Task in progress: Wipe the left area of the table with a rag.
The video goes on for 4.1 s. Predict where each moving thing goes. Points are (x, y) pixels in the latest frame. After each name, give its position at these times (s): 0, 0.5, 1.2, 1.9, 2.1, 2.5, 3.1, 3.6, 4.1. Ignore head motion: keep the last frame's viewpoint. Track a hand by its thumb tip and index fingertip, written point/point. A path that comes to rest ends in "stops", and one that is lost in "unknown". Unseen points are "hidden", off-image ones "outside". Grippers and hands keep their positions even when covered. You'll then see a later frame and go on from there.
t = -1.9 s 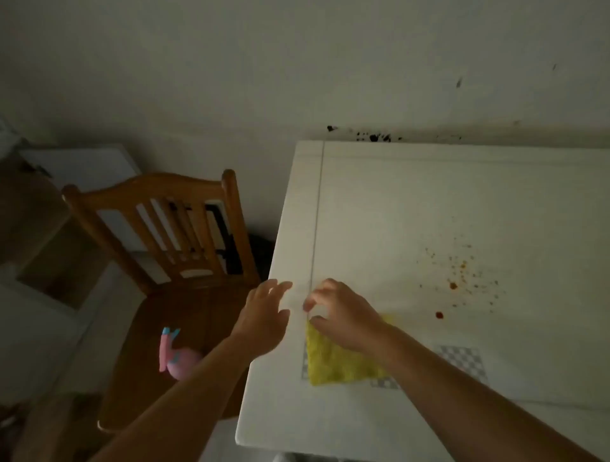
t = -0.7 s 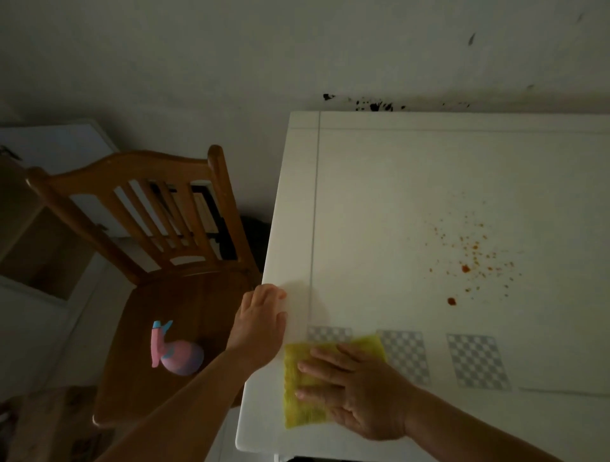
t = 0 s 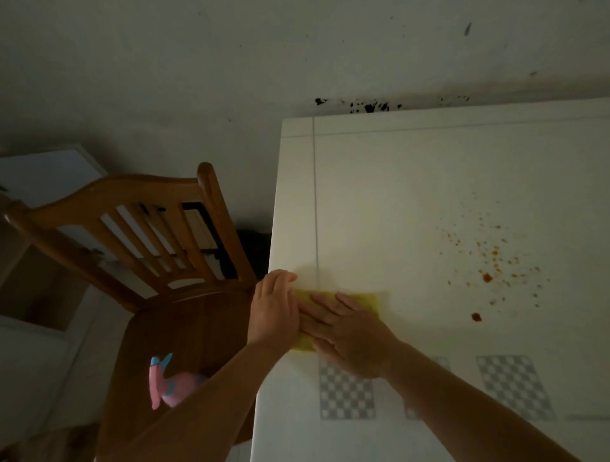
yellow rag: (334, 321) (332, 189) (326, 133) (383, 151) (386, 181) (413, 253) (462, 423) (538, 437) (484, 283)
left hand: (288, 289)/(295, 276) (320, 188)/(308, 173) (328, 162)/(315, 144) (336, 168)/(334, 171) (338, 167)/(334, 171) (348, 213)/(348, 200) (395, 335)/(395, 307) (411, 339)/(405, 324) (423, 265)/(421, 259)
right hand: (312, 339)/(292, 311) (318, 207)/(299, 187) (309, 134)/(306, 122) (371, 154)/(360, 142) (377, 184)/(359, 173) (403, 264)/(376, 248) (451, 457)/(407, 412) (528, 460)/(473, 415) (467, 292)/(437, 267)

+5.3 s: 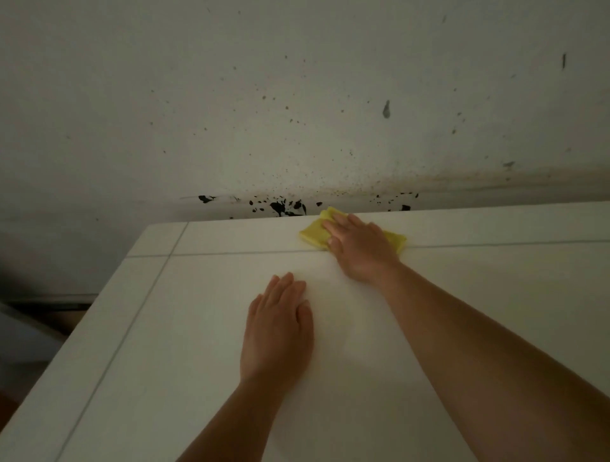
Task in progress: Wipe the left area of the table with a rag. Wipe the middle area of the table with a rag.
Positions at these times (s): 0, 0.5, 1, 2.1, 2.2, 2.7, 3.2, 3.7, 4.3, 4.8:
yellow rag: (351, 235) (438, 243) (421, 401) hidden hidden hidden outside (471, 253) (593, 236) outside
left hand: (301, 300)/(303, 276) (305, 295)/(303, 277) (306, 296)/(307, 299) outside outside outside outside/(513, 459) (496, 302)/(478, 266) (500, 306)/(477, 278) (504, 308)/(490, 303)
right hand: (330, 235)/(324, 217) (414, 246)/(402, 223) (395, 421)/(359, 373) unknown

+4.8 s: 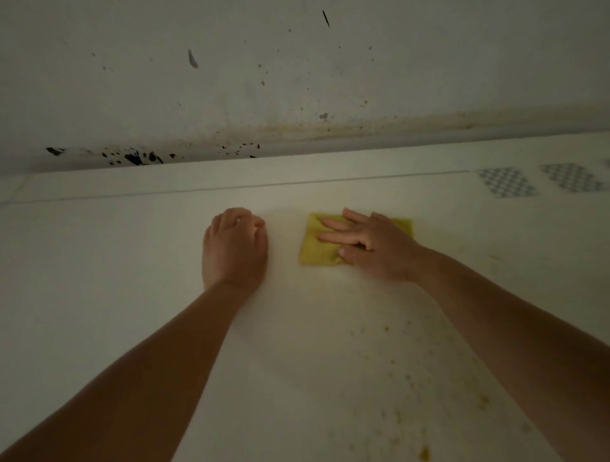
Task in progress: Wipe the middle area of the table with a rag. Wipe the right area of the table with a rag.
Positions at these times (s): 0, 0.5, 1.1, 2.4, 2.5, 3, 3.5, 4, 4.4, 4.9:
yellow rag: (356, 240) (365, 410) outside (453, 304) (444, 265) (417, 179) (473, 172) (534, 290) outside outside
left hand: (258, 227)/(260, 225) (264, 287)/(269, 273) outside (372, 299)/(355, 261) (374, 266)/(354, 230) (389, 227)/(373, 198) (389, 229)/(371, 202) (384, 230)/(366, 213) (412, 257)/(389, 255) outside
right hand: (336, 247)/(314, 227) (334, 422)/(302, 389) outside (435, 312)/(403, 287) (427, 273)/(398, 252) (396, 182)/(386, 165) (453, 174)/(442, 156) (524, 308)/(474, 270) outside outside

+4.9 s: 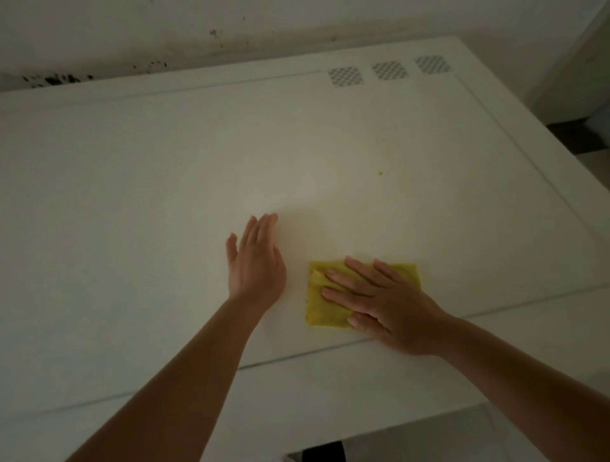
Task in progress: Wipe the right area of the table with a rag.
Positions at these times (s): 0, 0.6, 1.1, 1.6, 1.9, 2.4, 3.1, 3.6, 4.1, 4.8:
yellow rag: (363, 294) (377, 367) (407, 276) (386, 127) (369, 88) (367, 62) (418, 94) (479, 178) (564, 302) (584, 226)
left hand: (267, 245)/(269, 213) (272, 248)/(274, 220) (275, 241)/(284, 226) (331, 134)/(328, 109) (337, 97)/(327, 79) (340, 94)/(333, 81) (351, 95)/(348, 95) (397, 170)/(391, 153) (431, 233)/(425, 209) (436, 201)/(431, 193)
right hand: (348, 314)/(322, 286) (364, 388)/(335, 356) (393, 287)/(366, 262) (377, 134)/(353, 125) (355, 94)/(341, 83) (353, 60)/(348, 49) (405, 100)/(392, 86) (472, 191)/(440, 175) (557, 320)/(509, 295) (575, 237)/(535, 214)

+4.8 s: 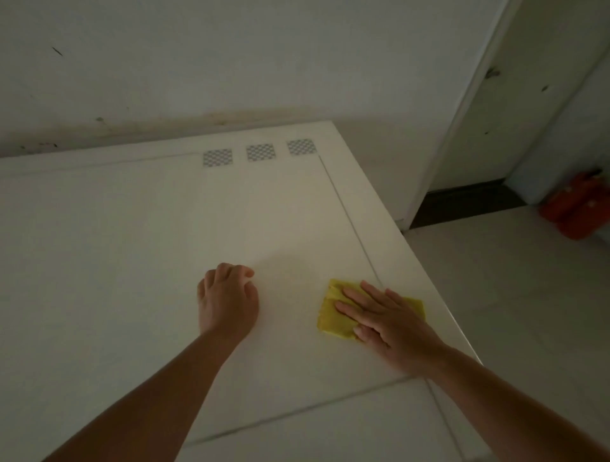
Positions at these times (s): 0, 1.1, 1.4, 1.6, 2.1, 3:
yellow rag: (370, 313) (323, 137) (317, 143) (309, 162) (318, 245) outside
left hand: (247, 286)/(250, 276) (289, 166)/(283, 155) (285, 166)/(282, 155) (272, 166)/(270, 147) (247, 223)/(248, 207) (209, 348)/(206, 312)
right hand: (355, 327)/(335, 299) (308, 137)/(307, 128) (303, 146)/(298, 135) (296, 168)/(287, 156) (305, 254)/(289, 237) outside/(213, 442)

